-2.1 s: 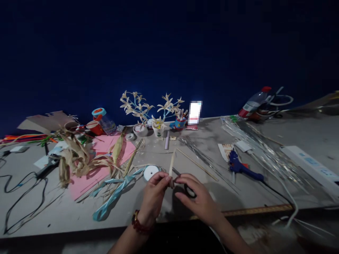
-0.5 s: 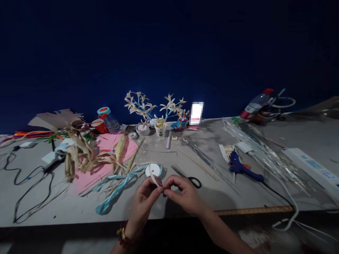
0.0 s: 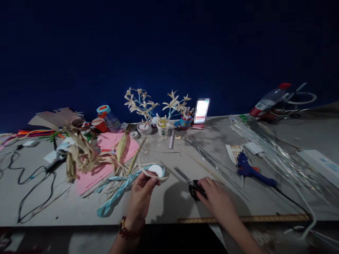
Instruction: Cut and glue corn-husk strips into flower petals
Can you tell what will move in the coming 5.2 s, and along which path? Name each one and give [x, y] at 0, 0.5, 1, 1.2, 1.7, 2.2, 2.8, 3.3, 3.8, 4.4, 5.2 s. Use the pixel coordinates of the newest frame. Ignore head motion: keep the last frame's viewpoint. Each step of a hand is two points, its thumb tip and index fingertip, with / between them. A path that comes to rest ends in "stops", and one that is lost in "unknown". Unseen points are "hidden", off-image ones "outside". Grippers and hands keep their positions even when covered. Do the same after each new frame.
black-handled scissors: [191, 183] [191, 189] [174, 198] [173, 197] [175, 197] [168, 194] [168, 191] [182, 199] [186, 205] stops
long corn-husk strip: [147, 174] [145, 172] [145, 172] [143, 172] [144, 171] [142, 172] [143, 173] [143, 171] [150, 168] [152, 169] [154, 169]
left hand: [156, 178]/[154, 178] [154, 175]/[150, 177] [155, 178]/[151, 180] [153, 177]/[151, 179] [154, 176]/[151, 177] [152, 175]/[149, 178] [154, 175]/[151, 178] [153, 176]/[150, 178] [158, 183]/[155, 183] [159, 186]/[157, 184] [160, 185]/[158, 184]
right hand: [200, 190]/[198, 188] [192, 194]/[191, 194] [176, 210]/[177, 201] [175, 208]/[177, 202] [171, 206]/[181, 203] [172, 207]/[171, 203] [168, 201]/[171, 199] [184, 216]/[190, 209] [192, 224]/[198, 211] [193, 226]/[199, 208] [192, 224]/[200, 209]

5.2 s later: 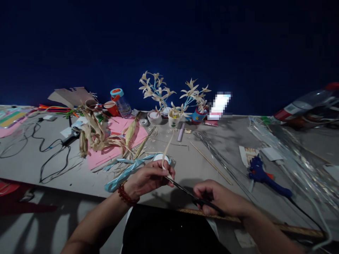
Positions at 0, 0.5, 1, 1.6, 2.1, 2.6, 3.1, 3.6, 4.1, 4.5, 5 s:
black-handled scissors: [194, 197] [194, 196] [194, 195] [191, 193] [189, 192] [189, 192] [190, 189] [191, 186] [198, 174] [213, 167] [208, 197]
long corn-husk strip: [164, 157] [162, 156] [161, 154] [154, 152] [155, 154] [154, 154] [155, 154] [157, 155] [180, 163] [199, 169] [194, 161]
left hand: [169, 173]/[167, 171] [168, 172]/[165, 171] [166, 172]/[163, 170] [164, 165]/[159, 167] [167, 167]/[163, 169] [168, 167]/[163, 169] [168, 167]/[163, 169] [173, 171]/[171, 173] [183, 191]/[184, 194] [200, 187]/[193, 189] [196, 178]/[190, 179]
right hand: [198, 214]/[205, 202] [195, 211]/[205, 200] [195, 208]/[205, 198] [198, 212]/[207, 202] [189, 207]/[193, 199] [186, 206]/[193, 199] [186, 200]/[196, 196] [190, 200]/[192, 191] [184, 184]/[191, 177] [197, 174]/[204, 171] [203, 201]/[207, 200]

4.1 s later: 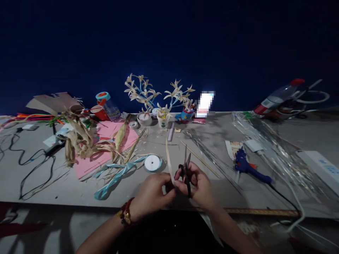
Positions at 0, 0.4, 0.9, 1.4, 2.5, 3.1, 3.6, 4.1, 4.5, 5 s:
black-handled scissors: [186, 171] [200, 163] [197, 193] [191, 192] [191, 189] [191, 169] [196, 164] [187, 183] [186, 187] [186, 189]
long corn-husk strip: [169, 162] [186, 166] [181, 159] [182, 158] [181, 156] [154, 152] stops
small corn-husk petal: hidden hidden hidden hidden hidden [181, 179] [177, 171] [170, 165] stops
left hand: [173, 190]/[174, 193] [188, 184]/[182, 186] [183, 175]/[179, 177] [185, 175]/[181, 179] [185, 172]/[179, 176] [181, 181]/[179, 184] [176, 171]/[174, 172] [172, 166]/[169, 170] stops
right hand: [173, 183]/[180, 175] [185, 172]/[192, 168] [192, 197]/[196, 195] [186, 198]/[194, 200] [186, 192]/[195, 198] [181, 181]/[187, 171] [181, 171]/[187, 166] [184, 192]/[187, 188] [183, 198]/[188, 193] [182, 201]/[190, 195]

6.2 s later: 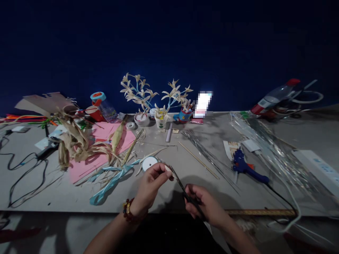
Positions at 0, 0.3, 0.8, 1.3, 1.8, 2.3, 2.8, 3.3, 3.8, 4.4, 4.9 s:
black-handled scissors: [185, 193] [186, 194] [187, 195] [187, 196] [187, 197] [188, 197] [192, 175] [190, 168] [192, 169] [180, 189] [180, 191]
small corn-husk petal: [168, 169] [169, 169] [171, 173] [171, 173] [172, 175] [172, 176] [174, 181] [176, 181] [170, 172] [165, 169] [165, 169]
left hand: [171, 172]/[168, 174] [172, 172]/[169, 175] [176, 175]/[170, 179] [176, 175]/[170, 178] [177, 177]/[171, 181] [176, 178]/[169, 182] [173, 183]/[172, 186] [171, 179]/[172, 181] [172, 175]/[170, 177] [167, 174]/[167, 176] [168, 173]/[166, 176]
right hand: [182, 205]/[190, 201] [179, 205]/[191, 201] [182, 209]/[190, 201] [182, 209]/[191, 202] [183, 212]/[191, 202] [181, 210]/[194, 202] [180, 187]/[186, 180] [178, 182]/[183, 172] [175, 179]/[182, 172] [175, 205]/[182, 199] [174, 205]/[185, 200]

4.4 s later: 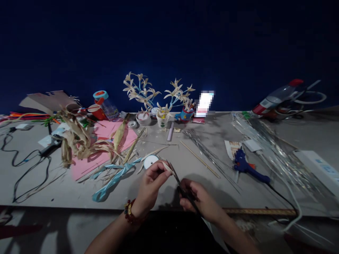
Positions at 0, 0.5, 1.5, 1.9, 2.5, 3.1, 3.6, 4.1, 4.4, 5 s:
black-handled scissors: [182, 187] [182, 188] [184, 192] [184, 191] [184, 192] [184, 194] [183, 193] [183, 192] [183, 192] [187, 184]
small corn-husk petal: [167, 167] [167, 167] [169, 170] [169, 171] [170, 173] [171, 176] stops
left hand: [170, 171]/[169, 174] [170, 171]/[168, 174] [172, 173]/[169, 177] [172, 174]/[169, 177] [175, 177]/[168, 179] [174, 179]/[167, 182] [174, 179]/[167, 182] [173, 179]/[166, 182] [173, 179]/[166, 182] [173, 181]/[167, 185]
right hand: [176, 202]/[184, 197] [176, 202]/[186, 198] [178, 204]/[189, 198] [178, 203]/[188, 198] [177, 205]/[190, 198] [177, 207]/[190, 199] [178, 205]/[188, 200] [177, 204]/[189, 198] [177, 205]/[188, 199] [181, 196]/[193, 193]

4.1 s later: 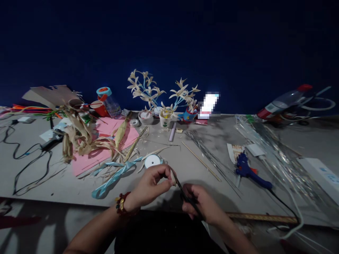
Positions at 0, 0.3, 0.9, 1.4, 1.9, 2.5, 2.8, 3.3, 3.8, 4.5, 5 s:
black-handled scissors: [184, 194] [184, 194] [189, 187] [193, 176] [191, 174] [190, 172] stops
small corn-husk petal: [173, 176] [173, 177] [171, 177] [172, 178] [172, 175] [171, 184] [172, 177] [172, 176] [178, 176] [182, 176] [192, 169]
left hand: [176, 181]/[169, 183] [176, 180]/[169, 183] [175, 183]/[169, 186] [175, 180]/[168, 182] [173, 179]/[169, 179] [172, 184]/[173, 183] [173, 177]/[170, 181] [167, 176]/[168, 180] [173, 175]/[174, 181] [173, 177]/[176, 182] [169, 176]/[172, 184]
right hand: [178, 206]/[190, 200] [179, 207]/[189, 201] [182, 198]/[194, 195] [201, 181]/[201, 179] [196, 181]/[196, 175] [174, 181]/[174, 182] [174, 173]/[176, 179] [177, 175]/[176, 180] [181, 176]/[180, 181] [181, 174]/[179, 177] [191, 172]/[188, 170]

